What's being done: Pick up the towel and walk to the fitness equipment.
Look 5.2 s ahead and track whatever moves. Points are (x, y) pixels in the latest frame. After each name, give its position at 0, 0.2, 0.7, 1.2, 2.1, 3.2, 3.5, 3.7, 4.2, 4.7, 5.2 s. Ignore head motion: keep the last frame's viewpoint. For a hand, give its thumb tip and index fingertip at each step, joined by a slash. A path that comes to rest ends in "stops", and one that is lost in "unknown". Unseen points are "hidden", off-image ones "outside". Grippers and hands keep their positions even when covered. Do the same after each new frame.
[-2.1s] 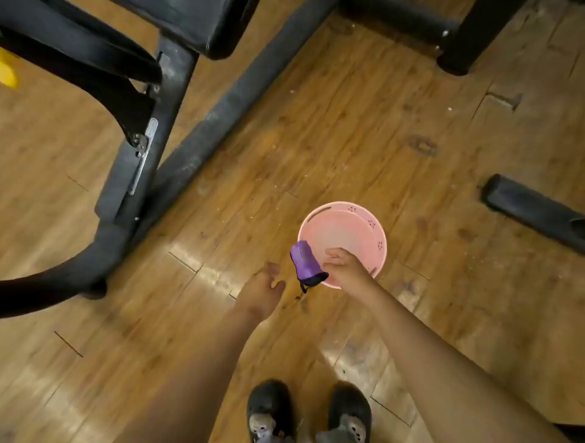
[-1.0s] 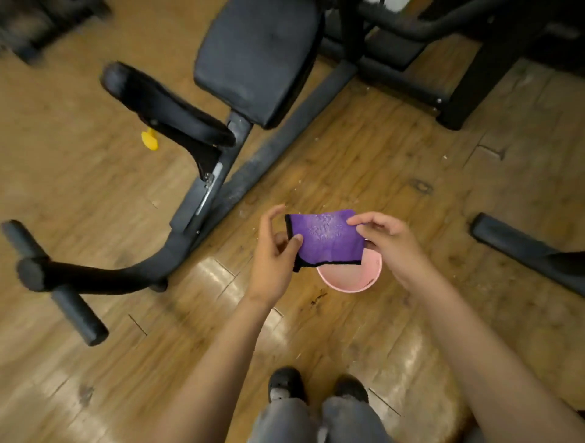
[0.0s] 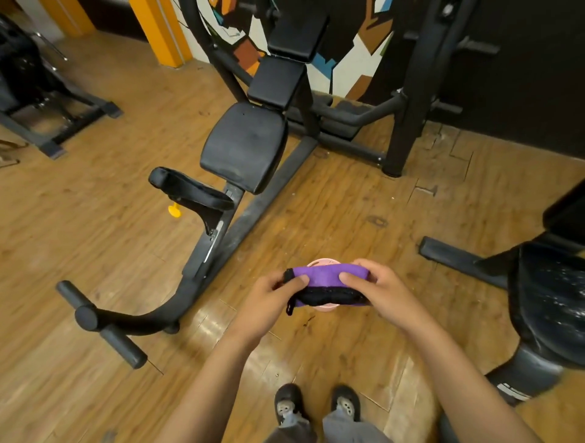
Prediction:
purple and black towel: (326, 284) (326, 285) (332, 274) (324, 306) outside outside outside outside outside outside outside
left hand: (310, 277)/(307, 289) (309, 278)/(302, 283) (343, 291)/(342, 270) (305, 299)/(306, 295) outside outside outside outside outside outside outside
right hand: (339, 277)/(341, 278) (331, 284)/(340, 279) (334, 262)/(326, 277) (321, 281)/(320, 294) outside/(71, 441) outside outside outside outside outside outside

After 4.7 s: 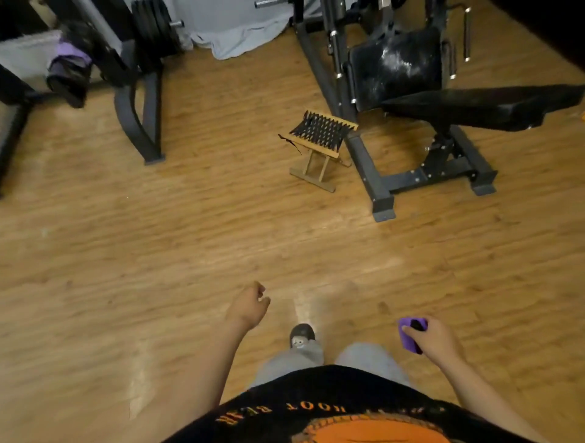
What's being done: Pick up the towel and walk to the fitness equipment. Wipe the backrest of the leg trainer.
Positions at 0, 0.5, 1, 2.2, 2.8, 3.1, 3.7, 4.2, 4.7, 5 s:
purple and black towel: (412, 333) (392, 184) (381, 97) (444, 53) (420, 40) (405, 46) (373, 36) (364, 41) (369, 40) (357, 45)
left hand: (266, 296)/(261, 291) (294, 172)/(291, 172) (298, 97)/(297, 96) (380, 34)/(383, 34) (377, 33)/(378, 29) (371, 48)/(371, 42) (354, 52)/(348, 49) stops
right hand: (404, 331)/(414, 333) (386, 182)/(397, 182) (378, 95)/(384, 98) (441, 48)/(447, 52) (418, 37)/(422, 39) (406, 42)/(409, 44) (370, 34)/(374, 33) (363, 39)/(365, 40) (369, 38)/(370, 38) (355, 43)/(358, 43)

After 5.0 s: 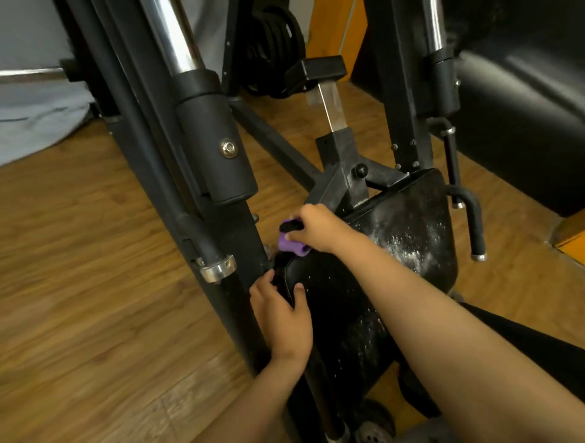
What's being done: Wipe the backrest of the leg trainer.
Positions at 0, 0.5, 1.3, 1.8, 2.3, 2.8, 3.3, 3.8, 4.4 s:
purple and black towel: (293, 237) (316, 225) (366, 195) (374, 191) (413, 170) (439, 161) (452, 176) (442, 178) (426, 182)
left hand: (300, 281)/(273, 267) (313, 240)/(308, 240) (359, 214)/(343, 216) (361, 214)/(343, 216) (361, 216)/(343, 219) stops
right hand: (288, 236)/(292, 229) (313, 222)/(315, 218) (358, 194)/(379, 191) (367, 192)/(372, 189) (409, 168)/(413, 164) (441, 160)/(443, 154) (449, 176)/(454, 167) (442, 179)/(445, 168) (424, 182)/(428, 173)

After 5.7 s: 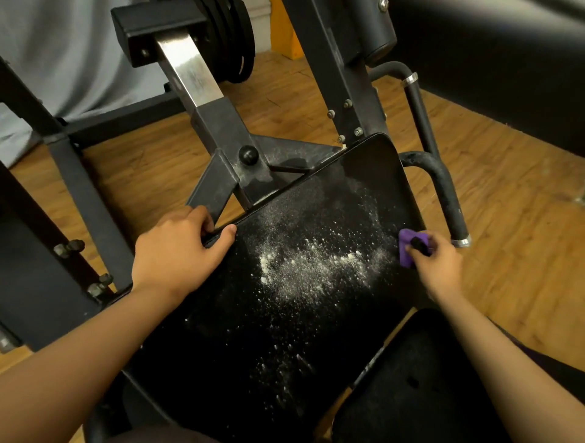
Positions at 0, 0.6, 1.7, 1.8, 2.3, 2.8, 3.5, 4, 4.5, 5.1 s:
purple and black towel: (413, 247) (422, 268) (377, 296) (395, 291) (373, 268) (413, 259) (410, 259) (350, 235) (388, 213) (388, 192)
left hand: (230, 223)/(210, 233) (231, 224)/(210, 234) (232, 224)/(208, 233) (232, 223)/(208, 232) (233, 223)/(210, 231) (267, 191)/(250, 206) (273, 194)/(247, 207) stops
right hand: (409, 247)/(412, 238) (421, 269)/(424, 263) (371, 297)/(380, 289) (393, 294)/(399, 285) (367, 268)/(373, 261) (412, 257)/(417, 254) (409, 257)/(410, 254) (344, 235)/(349, 226) (386, 212)/(386, 207) (385, 188)/(388, 182)

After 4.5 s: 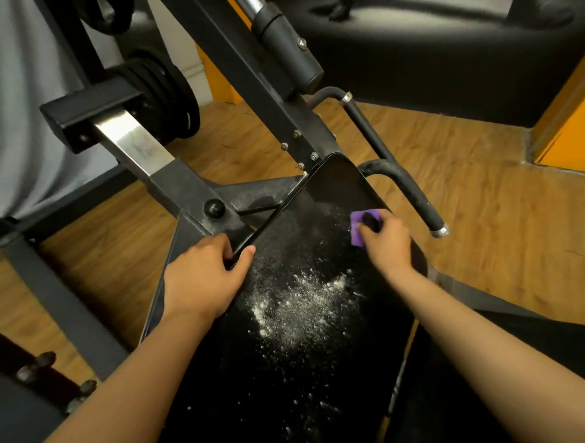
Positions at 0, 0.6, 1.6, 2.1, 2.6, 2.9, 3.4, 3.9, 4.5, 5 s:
purple and black towel: (365, 226) (359, 206) (300, 224) (329, 261) (387, 257) (342, 297) (331, 295) (337, 252) (290, 278) (282, 238)
left hand: (250, 242)/(228, 260) (249, 243)/(227, 262) (251, 243)/(229, 261) (249, 243)/(228, 262) (250, 242)/(228, 260) (249, 241)/(228, 260) (249, 240)/(226, 257) (248, 240)/(227, 255) (249, 239)/(227, 255) (230, 246)/(224, 262)
right hand: (363, 224)/(362, 220) (354, 202)/(356, 196) (293, 227)/(295, 218) (321, 262)/(324, 258) (380, 257)/(384, 251) (333, 301)/(339, 295) (327, 297)/(331, 293) (329, 255)/(337, 251) (285, 280)/(282, 269) (274, 238)/(282, 237)

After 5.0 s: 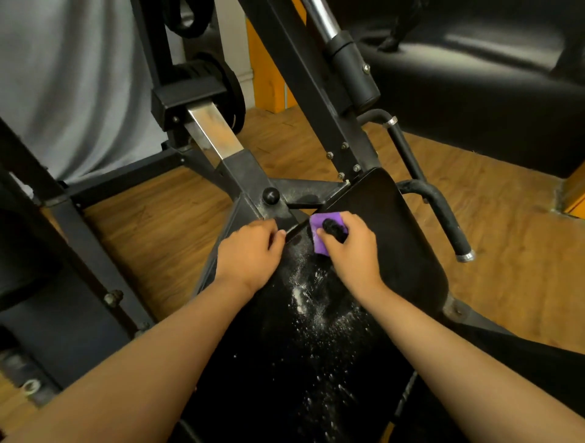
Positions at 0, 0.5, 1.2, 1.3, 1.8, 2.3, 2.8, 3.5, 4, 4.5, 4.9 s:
purple and black towel: (327, 231) (256, 298) (270, 334) (276, 335) (371, 284) (296, 342) (361, 343) (391, 360) (372, 414) outside outside
left hand: (283, 229)/(274, 242) (210, 311)/(194, 321) (213, 310)/(195, 314) (212, 310)/(193, 312) (211, 311)/(194, 313) (211, 312)/(194, 314) (209, 310)/(194, 315) (206, 309)/(192, 309) stops
right hand: (320, 230)/(327, 230) (252, 299)/(255, 290) (265, 334)/(264, 321) (273, 338)/(271, 326) (368, 282)/(371, 278) (294, 349)/(291, 330) (355, 345)/(358, 333) (387, 366)/(390, 355) (370, 418)/(371, 403) outside/(274, 438) outside

